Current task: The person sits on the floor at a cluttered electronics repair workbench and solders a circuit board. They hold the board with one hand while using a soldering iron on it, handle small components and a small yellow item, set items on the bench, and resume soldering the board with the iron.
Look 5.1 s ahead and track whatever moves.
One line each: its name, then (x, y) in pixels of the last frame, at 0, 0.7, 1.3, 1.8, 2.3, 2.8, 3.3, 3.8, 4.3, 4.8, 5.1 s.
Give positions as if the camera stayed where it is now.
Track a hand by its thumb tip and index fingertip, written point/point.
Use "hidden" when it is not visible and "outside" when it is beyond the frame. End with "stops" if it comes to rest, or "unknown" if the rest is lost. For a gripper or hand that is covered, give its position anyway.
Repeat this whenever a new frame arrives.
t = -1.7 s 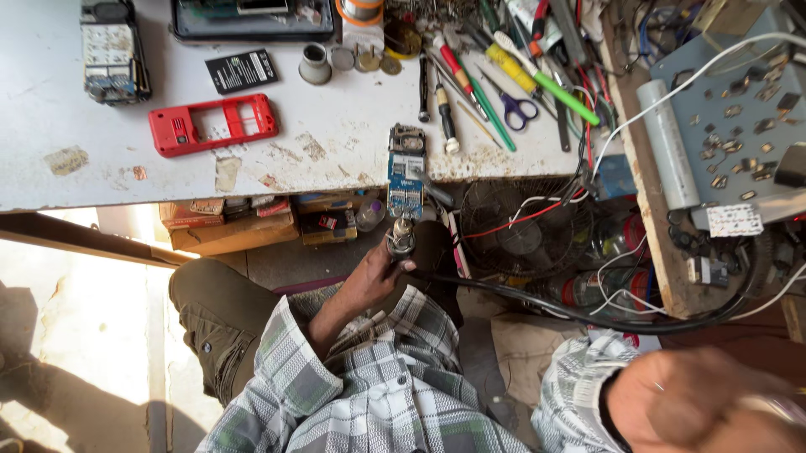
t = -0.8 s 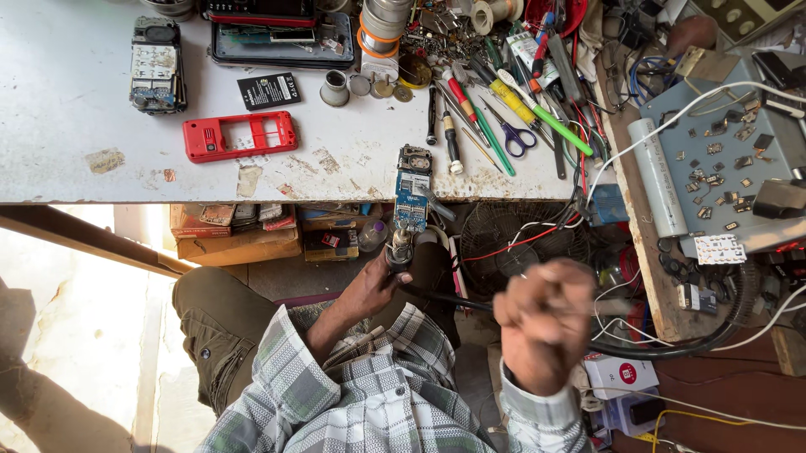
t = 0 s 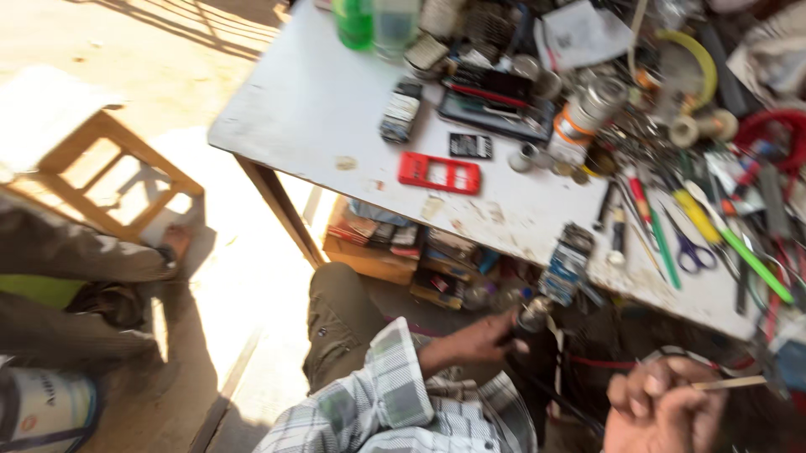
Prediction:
hot air soldering gun with black hose: (531, 320) (525, 308) (508, 320) (511, 319) (508, 320) (512, 322) stops
long silver tweezers: (712, 385) (692, 361) (683, 378) (681, 374) (670, 367) (645, 379) (648, 375) (639, 374) stops
left hand: (527, 348)/(536, 310) (520, 340)/(530, 297) (508, 346)/(516, 314) (512, 343)/(518, 308) (512, 345)/(516, 317) (516, 347)/(518, 318) (519, 350)/(523, 316) (516, 349)/(517, 322) (519, 351)/(521, 324) (516, 351)/(520, 319) (518, 352)/(522, 311)
right hand: (695, 400)/(675, 384) (677, 368)/(665, 347) (671, 388)/(649, 366) (671, 381)/(645, 362) (649, 373)/(653, 336) (629, 377)/(634, 358) (642, 379)/(644, 361) (634, 380)/(636, 360) (633, 380)/(635, 361) (627, 378)/(629, 359) (628, 376)/(630, 357)

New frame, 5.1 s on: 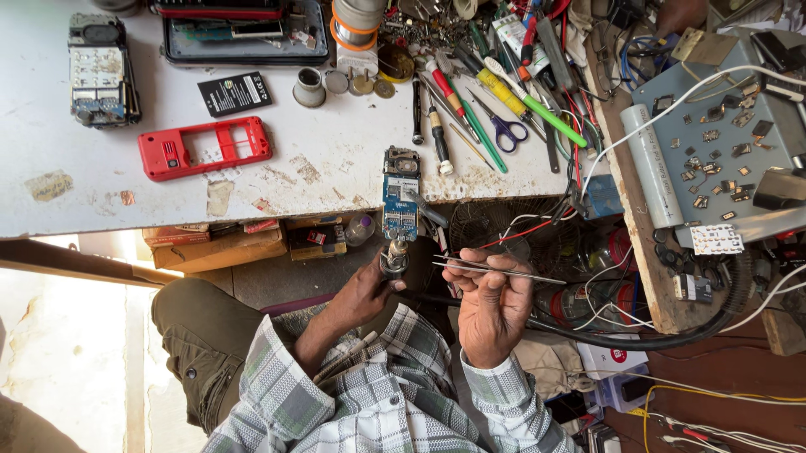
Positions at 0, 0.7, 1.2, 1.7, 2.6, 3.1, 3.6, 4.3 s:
long silver tweezers: (499, 271) (496, 270) (491, 271) (491, 273) (486, 271) (481, 270) (477, 270) (470, 273)
right hand: (496, 277)/(493, 258) (494, 276)/(490, 258) (487, 280)/(484, 260) (488, 280)/(483, 261) (480, 278)/(476, 259) (465, 274)/(473, 258) (458, 272)/(468, 259) (454, 275)/(463, 264)

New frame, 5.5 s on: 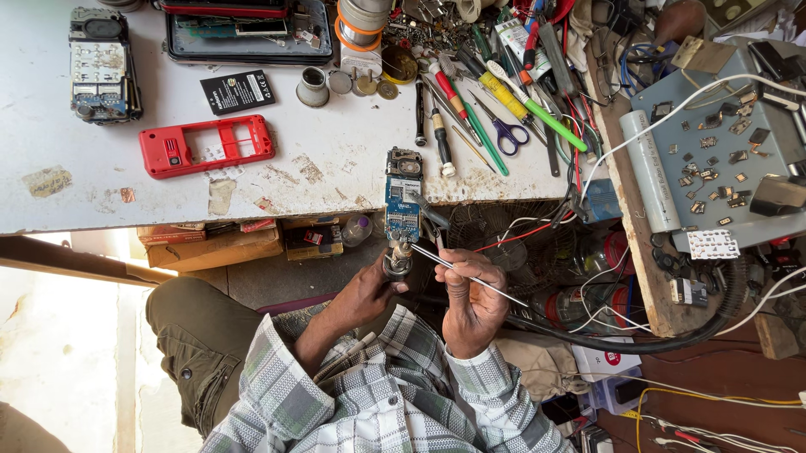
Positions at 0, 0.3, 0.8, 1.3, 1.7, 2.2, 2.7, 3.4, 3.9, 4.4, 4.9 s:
long silver tweezers: (469, 274) (467, 275) (468, 277) (467, 276) (466, 277) (465, 276) (463, 279) (461, 281) (457, 285) stops
right hand: (450, 272)/(460, 265) (449, 273)/(457, 265) (449, 273)/(458, 267) (450, 273)/(459, 267) (449, 275)/(459, 267) (447, 273)/(456, 267) (443, 274)/(452, 269) (440, 274)/(449, 271) (436, 277)/(445, 274) stops

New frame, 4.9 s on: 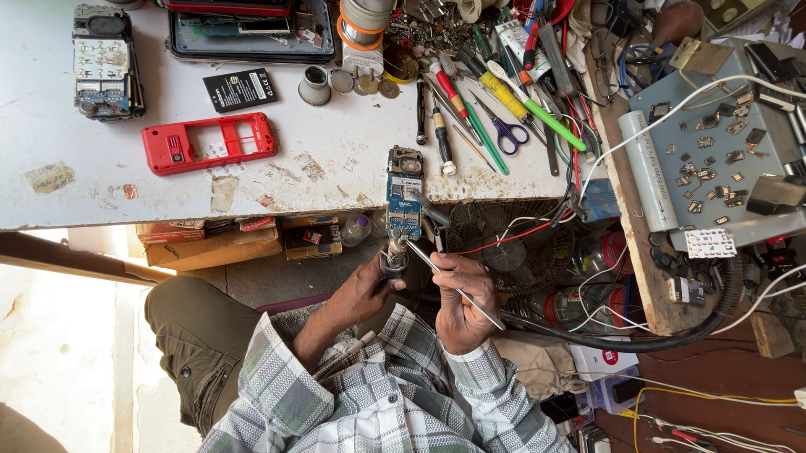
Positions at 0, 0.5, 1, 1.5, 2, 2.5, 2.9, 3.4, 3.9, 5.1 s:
long silver tweezers: (456, 286) (466, 286) (466, 284) (466, 286) (464, 285) (468, 284) (466, 280) (468, 269) stops
right hand: (437, 277)/(445, 274) (446, 277)/(458, 273) (446, 274)/(457, 272) (447, 277)/(456, 273) (444, 276)/(456, 274) (446, 274)/(464, 274) (449, 272)/(465, 269) (449, 266)/(466, 261) stops

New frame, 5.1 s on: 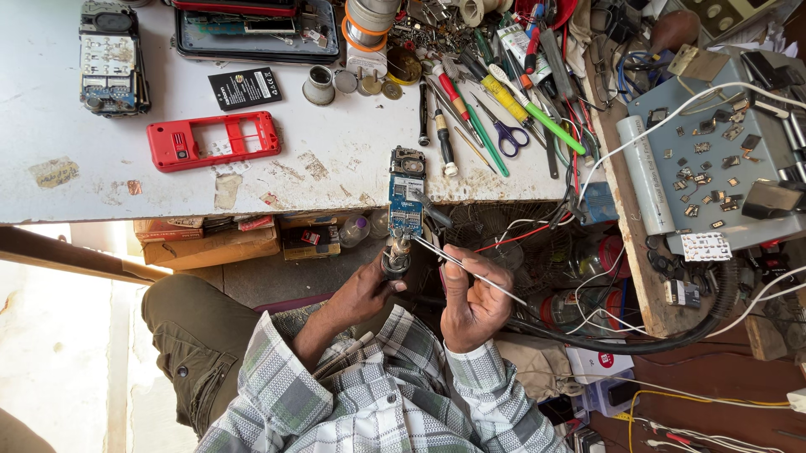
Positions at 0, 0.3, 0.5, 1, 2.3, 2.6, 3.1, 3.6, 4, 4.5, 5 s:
hot air soldering gun with black hose: (395, 259) (395, 259) (395, 259) (393, 259) (396, 307) (388, 305) (374, 309) (406, 282) (543, 267) outside outside
long silver tweezers: (469, 269) (462, 280) (462, 282) (453, 285) (503, 202) (566, 205) (482, 144) (487, 148) (492, 151) (498, 156) (498, 156)
left hand: (406, 286)/(400, 244) (405, 285)/(398, 243) (406, 285)/(397, 242) (404, 286)/(395, 243) (399, 331)/(403, 308) (402, 332)/(399, 317) (399, 335)/(392, 321) (428, 334)/(417, 310) (531, 323)/(510, 277) (390, 360)/(410, 324) (315, 316)/(315, 276)
right hand: (451, 267)/(468, 262) (442, 273)/(458, 272) (442, 273)/(457, 274) (435, 276)/(451, 276) (488, 199)/(498, 194) (548, 200)/(551, 190) (501, 171)/(515, 165) (465, 308)/(494, 288) (486, 333)/(536, 312) (788, 262)/(805, 243) (760, 275)/(795, 268)

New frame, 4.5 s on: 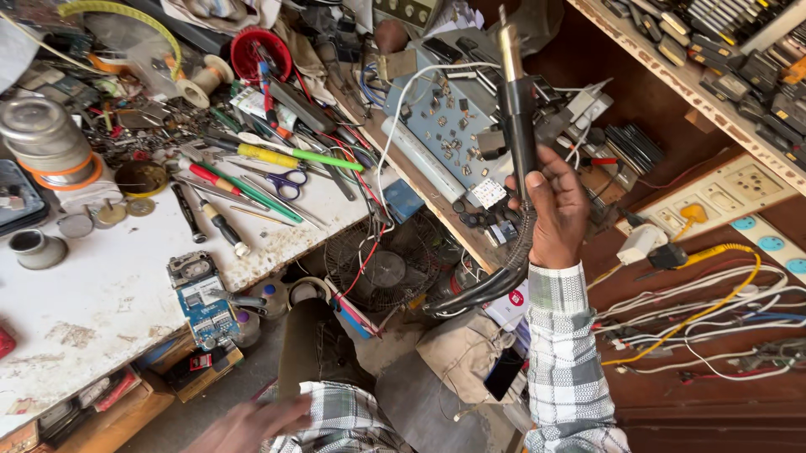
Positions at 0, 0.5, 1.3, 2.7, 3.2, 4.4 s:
hot air soldering gun with black hose: (520, 138) (503, 136) (469, 162) stops
small round yellow flux tin: (141, 179) (141, 179) (141, 179) (187, 173) (134, 233) (116, 259)
thin wooden applicator stick: (261, 215) (258, 210) (255, 203) hidden hidden (133, 224)
left hand: (308, 442)/(315, 391) outside/(164, 423) (132, 325)/(126, 300) (138, 317)/(112, 290) (132, 285)/(24, 224) (136, 276)/(60, 216)
right hand: (534, 174)/(539, 154) (527, 192)/(544, 174) (272, 209)/(280, 200) (206, 174)/(247, 162) (170, 252)/(160, 205) (146, 228)/(138, 211)

